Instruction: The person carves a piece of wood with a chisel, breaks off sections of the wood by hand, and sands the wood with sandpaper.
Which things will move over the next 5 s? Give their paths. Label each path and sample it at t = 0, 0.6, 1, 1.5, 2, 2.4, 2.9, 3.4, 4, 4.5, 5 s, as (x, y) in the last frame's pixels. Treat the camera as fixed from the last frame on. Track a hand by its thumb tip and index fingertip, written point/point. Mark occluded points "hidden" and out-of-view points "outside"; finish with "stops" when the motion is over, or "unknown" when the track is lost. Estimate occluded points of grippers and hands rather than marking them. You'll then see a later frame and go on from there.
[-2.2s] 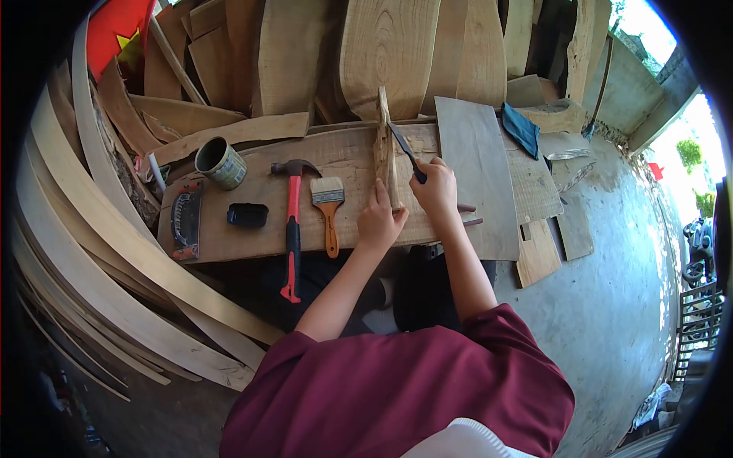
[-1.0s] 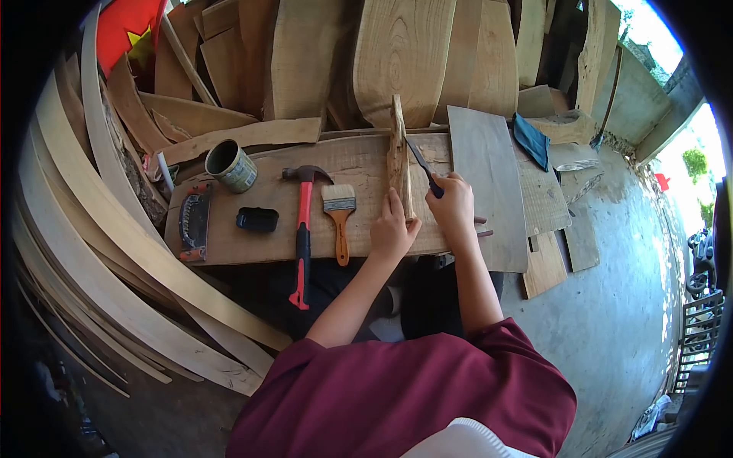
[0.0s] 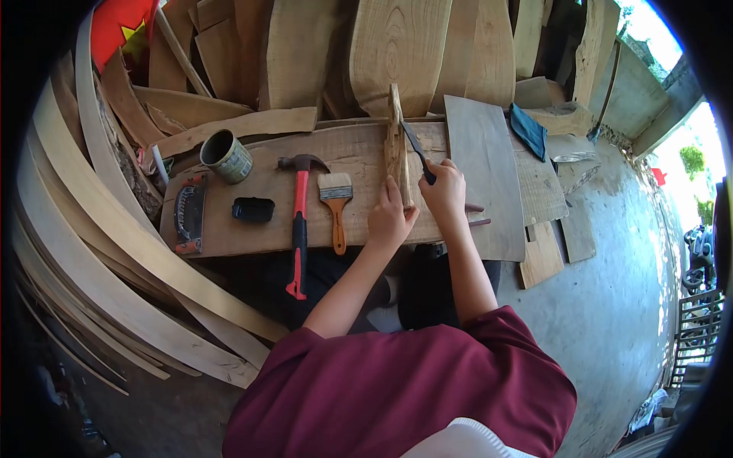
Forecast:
narrow rough wood piece: (396, 147) (396, 145) (396, 146) (397, 144) (401, 145) (402, 149) (408, 165) (417, 175) (418, 161) (414, 167) (413, 168)
blue-handled chisel: (420, 156) (419, 153) (420, 156) (420, 155) (450, 172) (501, 188) (502, 197) stops
curled reddish-brown sandpaper: (475, 215) (475, 215) (475, 215) (475, 215) (475, 215) (475, 215) (462, 218) (453, 228) (418, 194) (420, 131) (418, 141)
left hand: (413, 208)/(389, 178) (413, 208)/(389, 176) (413, 206)/(388, 177) (415, 208)/(389, 177) (414, 208)/(390, 177) (412, 205)/(389, 177) (410, 221)/(390, 193) (420, 221)/(395, 186) (420, 217)/(401, 189) (415, 228)/(401, 188) (415, 229)/(401, 188)
right hand: (427, 179)/(426, 162) (425, 176)/(424, 160) (423, 179)/(425, 164) (426, 176)/(426, 160) (454, 190)/(458, 176) (497, 203)/(504, 191) (450, 230)/(457, 217) (450, 232)/(457, 228) (412, 201)/(412, 196) (423, 139)/(413, 130) (421, 147)/(411, 142)

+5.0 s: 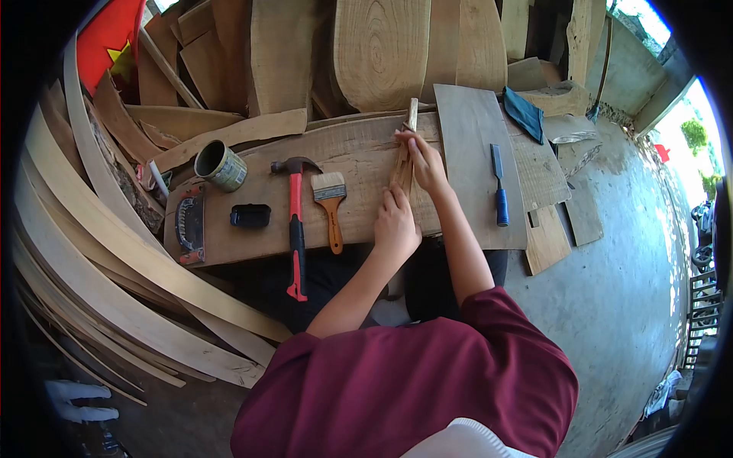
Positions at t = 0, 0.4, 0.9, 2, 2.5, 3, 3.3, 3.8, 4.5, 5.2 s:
narrow rough wood piece: (403, 161) (402, 164) (401, 159) (400, 158) (399, 155) (398, 151) (395, 154) (396, 151) (399, 141) (400, 138)
curled reddish-brown sandpaper: (405, 134) (403, 140) (401, 123) (401, 148) (399, 131) (396, 118) (396, 138) (395, 117) (400, 158) (398, 155)
left hand: (411, 223)/(393, 183) (414, 222)/(392, 183) (412, 218)/(392, 181) (411, 218)/(392, 180) (410, 217)/(389, 178) (410, 214)/(390, 176) (410, 212)/(387, 177) (410, 211)/(388, 175) (414, 205)/(391, 173) (415, 205)/(389, 171)
right hand: (410, 139)/(400, 135) (409, 144)/(398, 142) (405, 125)/(395, 125) (411, 154)/(395, 151) (411, 133)/(394, 133) (403, 117)/(389, 120) (407, 140)/(391, 140) (402, 119)/(388, 119) (408, 163)/(396, 160) (403, 160)/(395, 153)

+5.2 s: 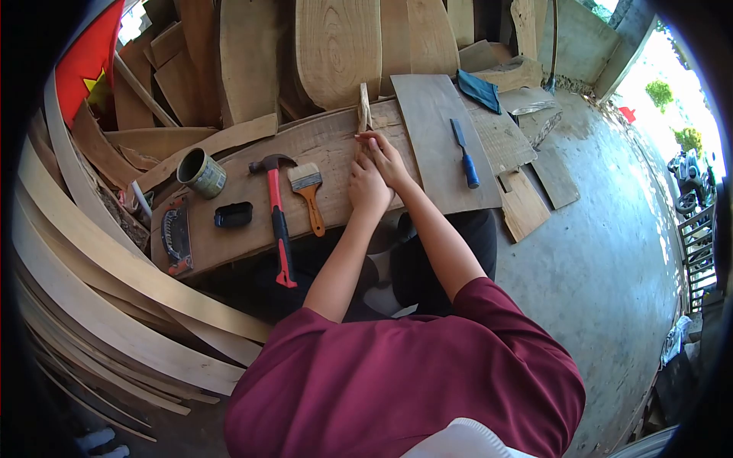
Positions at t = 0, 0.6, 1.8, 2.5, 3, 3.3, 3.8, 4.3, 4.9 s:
narrow rough wood piece: (364, 121) (370, 122) (377, 125) (383, 128) (378, 138) stops
blue-handled chisel: (464, 152) (464, 152) (464, 152) (464, 152) (464, 152) (464, 152) (452, 173) (419, 183) (418, 185)
curled reddish-brown sandpaper: (364, 135) (366, 135) (374, 143) (382, 148) (436, 150) (453, 138) (446, 161) stops
right hand: (369, 139)/(361, 135) (364, 140)/(360, 135) (361, 147)/(357, 145) (375, 164)/(369, 157) (442, 151)/(438, 137) (437, 162)/(446, 146) (452, 186)/(458, 183) (427, 199)/(432, 187) (427, 200)/(430, 190)

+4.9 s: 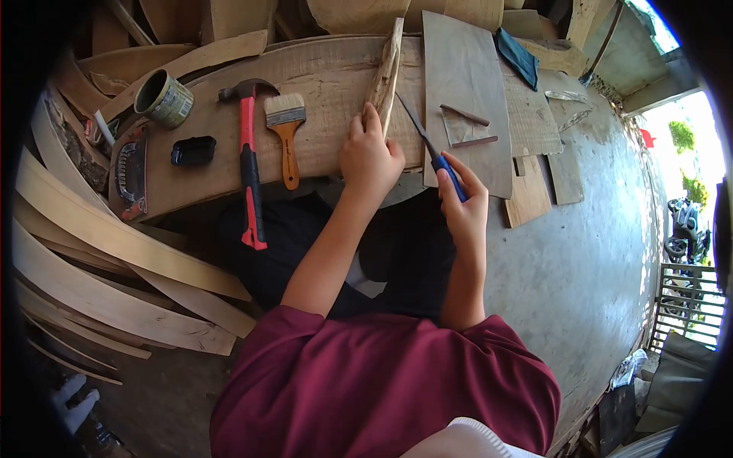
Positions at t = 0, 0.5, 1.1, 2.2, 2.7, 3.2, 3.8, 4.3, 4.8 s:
narrow rough wood piece: (386, 78) (391, 76) (389, 73) (389, 68) (386, 58) (383, 48) (378, 40) stops
blue-handled chisel: (432, 150) (430, 152) (419, 156) (422, 147) (422, 145) (418, 120) (413, 99) (410, 87) (406, 87)
left hand: (387, 141)/(367, 106) (387, 137)/(370, 104) (389, 141)/(377, 103) (395, 132)/(380, 99) unknown
right hand: (439, 173)/(444, 159) (440, 173)/(435, 157) (421, 183)/(424, 159) (428, 174)/(431, 152) (428, 168)/(433, 145) (423, 140)/(427, 119) (417, 116)/(420, 97) (413, 106)/(417, 88) (409, 106)/(414, 89)

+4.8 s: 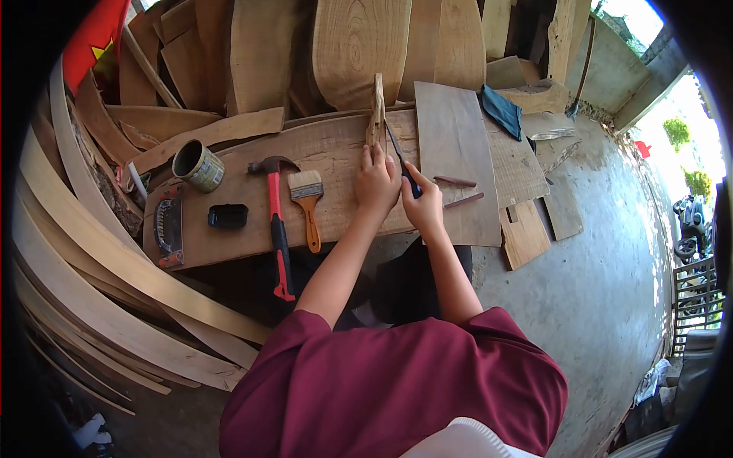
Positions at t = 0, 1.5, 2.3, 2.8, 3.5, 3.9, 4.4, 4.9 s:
narrow rough wood piece: (377, 123) (379, 122) (379, 122) (379, 122) (382, 136) (393, 172) (397, 172) (406, 170)
blue-handled chisel: (402, 163) (407, 163) (405, 138) (400, 118) (441, 179) (419, 176) (427, 174) (424, 223)
left hand: (390, 159)/(376, 142) (395, 152)/(376, 140) (394, 154)/(377, 140) (397, 154)/(377, 140) (393, 180)/(377, 155) (406, 227)/(387, 200) (402, 229)/(387, 202) (399, 254)/(386, 223)
right hand: (405, 181)/(409, 164) (409, 180)/(410, 162) (408, 153)/(410, 139) (402, 131)/(406, 120) (436, 195)/(446, 182) (421, 198)/(426, 177) (424, 196)/(433, 172) (394, 208)/(407, 207)

